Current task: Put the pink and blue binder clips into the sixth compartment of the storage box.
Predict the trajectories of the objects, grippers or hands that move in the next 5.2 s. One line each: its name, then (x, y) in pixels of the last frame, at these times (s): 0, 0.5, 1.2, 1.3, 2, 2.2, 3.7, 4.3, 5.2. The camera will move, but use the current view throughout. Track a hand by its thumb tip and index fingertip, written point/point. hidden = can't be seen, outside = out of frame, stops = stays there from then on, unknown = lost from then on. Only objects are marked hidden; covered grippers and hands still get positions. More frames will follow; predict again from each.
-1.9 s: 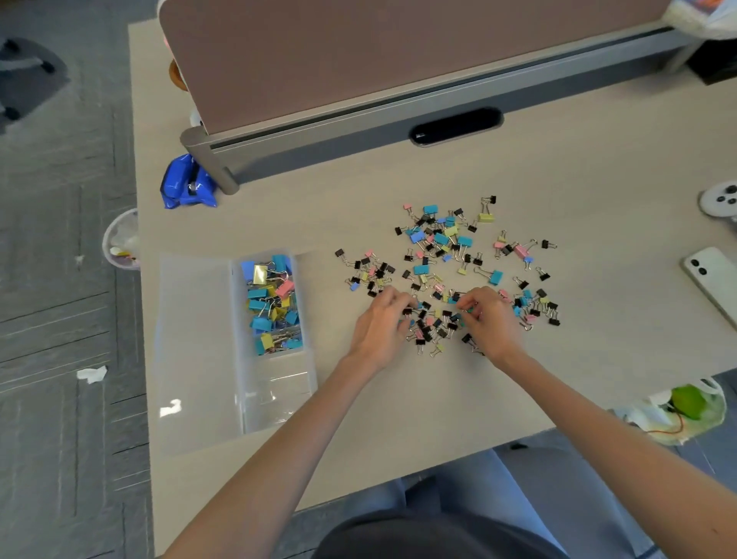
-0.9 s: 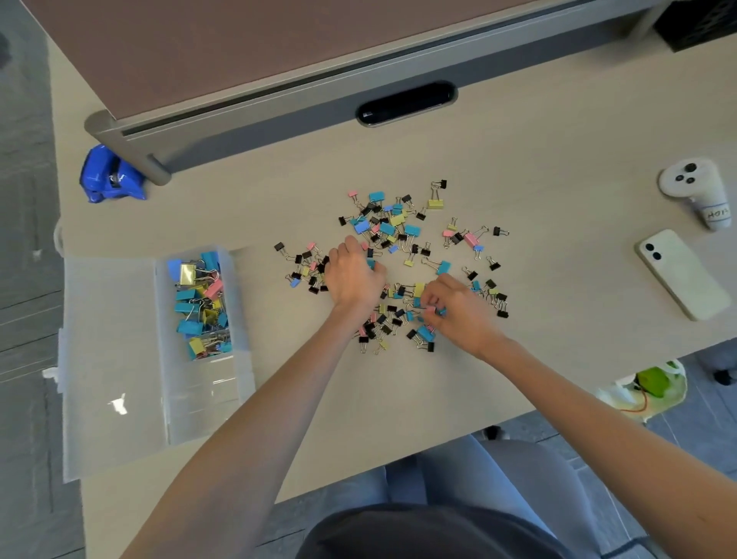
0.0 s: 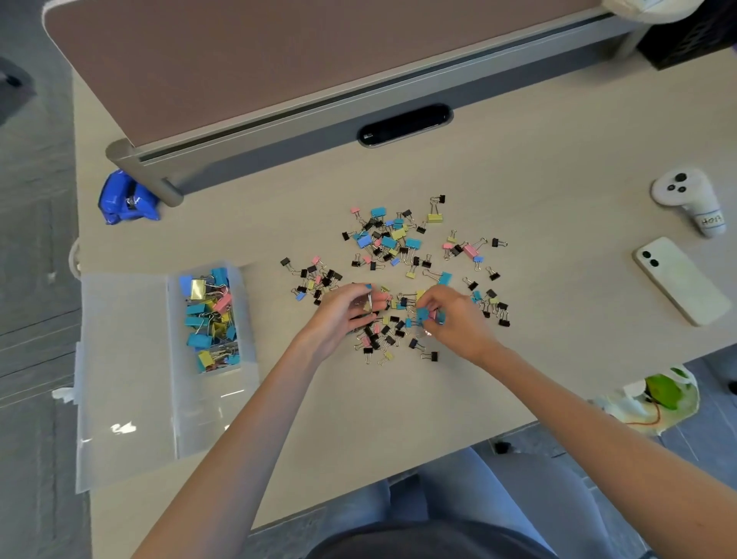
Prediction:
bunch of blue and yellow binder clips: (368, 302) (381, 293) (376, 298) (382, 298) (417, 294) (419, 291) (410, 285) (416, 326) (399, 304)
bunch of pink and blue binder clips: (428, 316) (437, 316) (432, 314) (438, 312) (467, 287) (471, 284) (470, 295) (464, 317) (471, 306)
left hand: (371, 289)/(381, 289) (377, 281)/(384, 276) (377, 291)/(391, 296) (382, 280)/(391, 297) (423, 300)/(420, 279) (424, 291)/(419, 278) (419, 272)/(424, 278) (436, 340)/(430, 324) (418, 305)/(419, 307)
right hand: (425, 320)/(419, 308) (432, 322)/(433, 307) (428, 315)/(425, 311) (427, 313)/(428, 311) (457, 267)/(454, 274) (454, 260)/(467, 275) (462, 289)/(483, 298) (458, 320)/(472, 305) (457, 291)/(456, 296)

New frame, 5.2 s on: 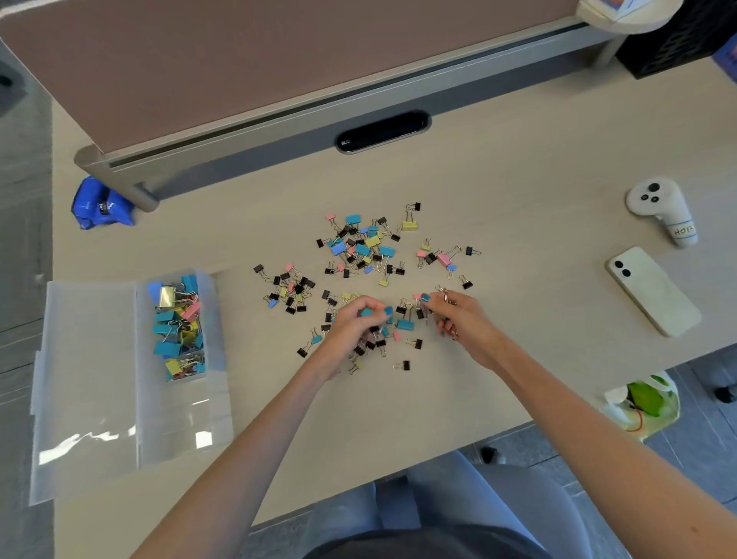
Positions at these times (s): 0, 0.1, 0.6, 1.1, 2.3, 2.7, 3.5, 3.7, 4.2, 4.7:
bunch of blue and yellow binder clips: (366, 313) (367, 317) hidden hidden (347, 260) (339, 257) (323, 258) (319, 258) (309, 258) (181, 341)
bunch of pink and blue binder clips: (441, 316) (436, 310) (440, 300) (460, 311) hidden hidden (411, 239) (413, 241) (379, 262) (273, 322)
left hand: (385, 314)/(387, 317) (375, 304)/(381, 307) (394, 307)/(393, 312) (412, 319)/(394, 307) (357, 252)/(360, 254) (343, 243)/(351, 251) (364, 247)/(348, 240) (366, 245)/(351, 237) (326, 246)/(328, 246) (207, 328)/(213, 326)
right hand: (426, 301)/(425, 305) (429, 295)/(425, 302) (441, 291)/(428, 287) (435, 288)/(451, 308) (375, 242)/(399, 256) (378, 234)/(388, 246) (401, 228)/(385, 234) (400, 233)/(387, 235) (354, 250)/(346, 253) (240, 318)/(240, 317)

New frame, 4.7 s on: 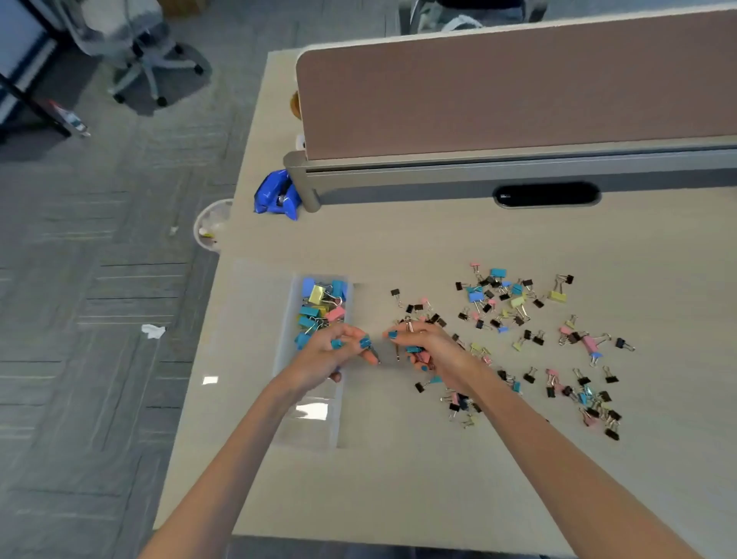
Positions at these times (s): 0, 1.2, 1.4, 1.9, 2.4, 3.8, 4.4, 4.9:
bunch of blue and yellow binder clips: (337, 343) (269, 377) (254, 370) (259, 364) (253, 361) (270, 367) (287, 369) (282, 361)
bunch of pink and blue binder clips: (418, 354) (317, 381) stops
left hand: (363, 340)/(365, 339) (286, 373)/(280, 360) (273, 363)/(270, 362) (271, 370)/(281, 351) (260, 360)/(273, 346) (277, 360)/(273, 361) (281, 343)/(281, 352) (273, 360)/(278, 355)
right hand: (391, 340)/(386, 337) (313, 387)/(305, 373) (302, 399)/(307, 370) (330, 386)/(313, 372) (326, 378)/(307, 364) (323, 377)/(317, 369) (324, 378)/(311, 369) (317, 375)/(308, 371)

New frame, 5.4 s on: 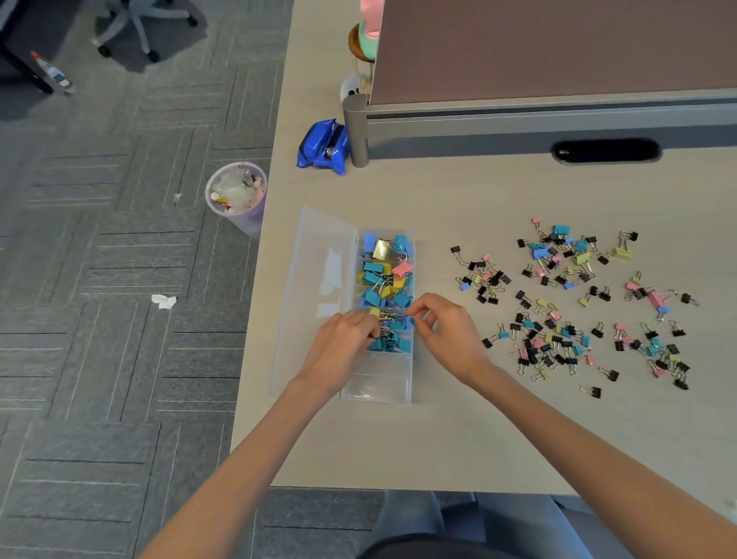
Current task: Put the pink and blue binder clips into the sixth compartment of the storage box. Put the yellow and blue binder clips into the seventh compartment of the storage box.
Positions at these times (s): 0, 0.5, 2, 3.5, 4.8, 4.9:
bunch of blue binder clips: (561, 229) (561, 229) (561, 229) (563, 232) (568, 281) (568, 289)
bunch of yellow and pink binder clips: (622, 252) (622, 252) (622, 252) (626, 243) (649, 300) (654, 311)
left hand: (367, 336)/(375, 335) (397, 316)/(399, 313) (523, 265)/(550, 244) (581, 219)/(586, 230) (593, 266)/(597, 279) (592, 275)/(603, 286)
right hand: (417, 319)/(409, 314) (425, 313)/(418, 308) (581, 254)/(591, 243) (625, 241)/(638, 242) (655, 283)/(634, 286) (659, 290)/(640, 300)

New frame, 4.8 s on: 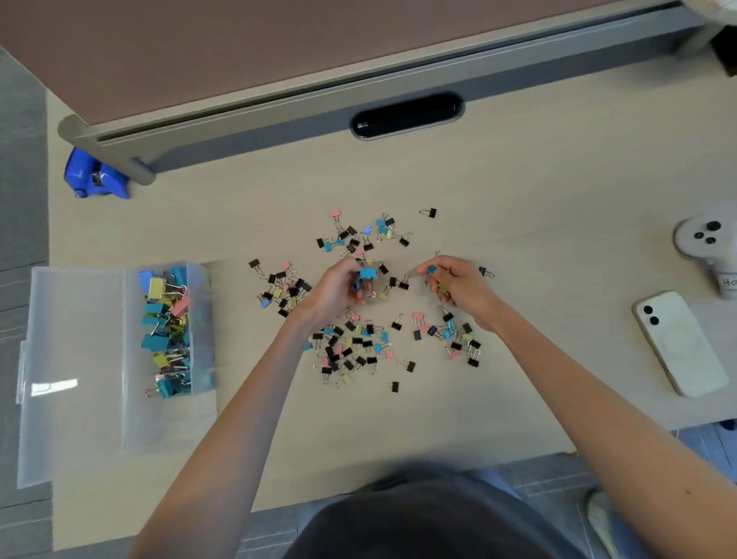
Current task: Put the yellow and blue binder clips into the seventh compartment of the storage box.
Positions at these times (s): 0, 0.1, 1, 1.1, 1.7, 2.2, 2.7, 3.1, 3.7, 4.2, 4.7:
bunch of blue binder clips: (366, 275) (363, 287) (343, 334) (350, 332) (372, 310) (383, 305) (322, 305) (228, 342) (138, 364) (170, 368) (158, 365)
bunch of yellow and pink binder clips: (436, 285) (440, 296) (455, 281) (456, 279) hidden hidden (350, 290) (254, 330) (166, 368) (203, 338) (194, 344)
left hand: (363, 267)/(373, 278) (359, 278)/(372, 287) (351, 325)/(358, 332) (361, 322)/(369, 327) (373, 317)/(390, 310) (384, 312)/(398, 305) (317, 310)/(319, 309) (216, 351)/(219, 352) (104, 380)/(113, 378) (153, 384)/(166, 382) (141, 378)/(148, 372)
right hand: (436, 268)/(418, 274) (437, 276)/(424, 288) (458, 283)/(464, 273) (463, 282)/(462, 261) (449, 271)/(475, 260) (452, 268)/(466, 283) (350, 291)/(369, 294) (248, 334)/(272, 330) (150, 371)/(172, 349) (194, 351)/(188, 340) (196, 350)/(183, 333)

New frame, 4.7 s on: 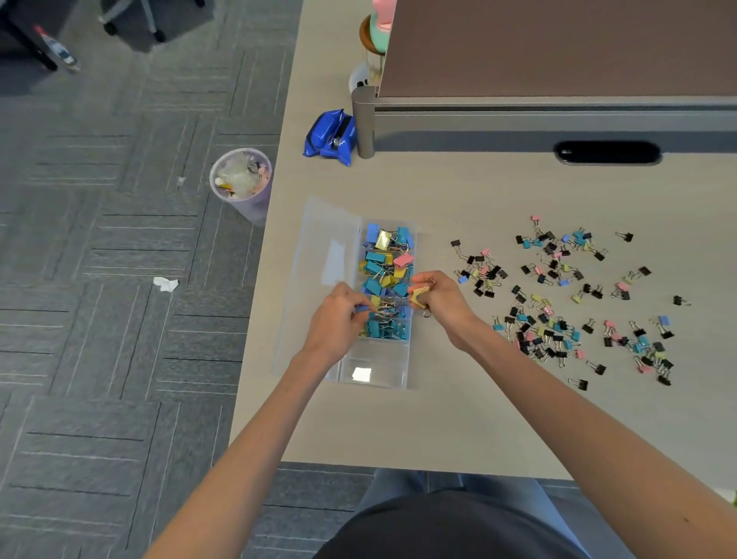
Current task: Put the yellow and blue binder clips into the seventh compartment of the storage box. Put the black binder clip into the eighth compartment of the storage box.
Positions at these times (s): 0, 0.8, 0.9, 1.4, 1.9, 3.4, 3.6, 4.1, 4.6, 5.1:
bunch of yellow and pink binder clips: (418, 295) (386, 299) (383, 298) (404, 288) (417, 277) (393, 311) stops
pile of small mostly black binder clips: (544, 331) (544, 331) (544, 331) (544, 331) (544, 331) (524, 328) (536, 335) (533, 335) (536, 323) (536, 323)
left hand: (366, 312)/(371, 310) (366, 308)/(370, 301) (371, 309)/(372, 296) (354, 294)/(362, 291) (363, 293)/(366, 289) (493, 328)/(504, 317) (504, 353)/(507, 306) (505, 346)/(514, 310) (509, 296)/(511, 257) (513, 294)/(513, 262)
right hand: (421, 300)/(412, 282) (389, 296)/(394, 292) (386, 293)/(390, 292) (414, 295)/(404, 281) (420, 284)/(415, 267) (539, 335)/(540, 324) (543, 356)/(591, 334) (530, 363)/(575, 333) (581, 336)/(628, 311) (591, 336)/(627, 316)

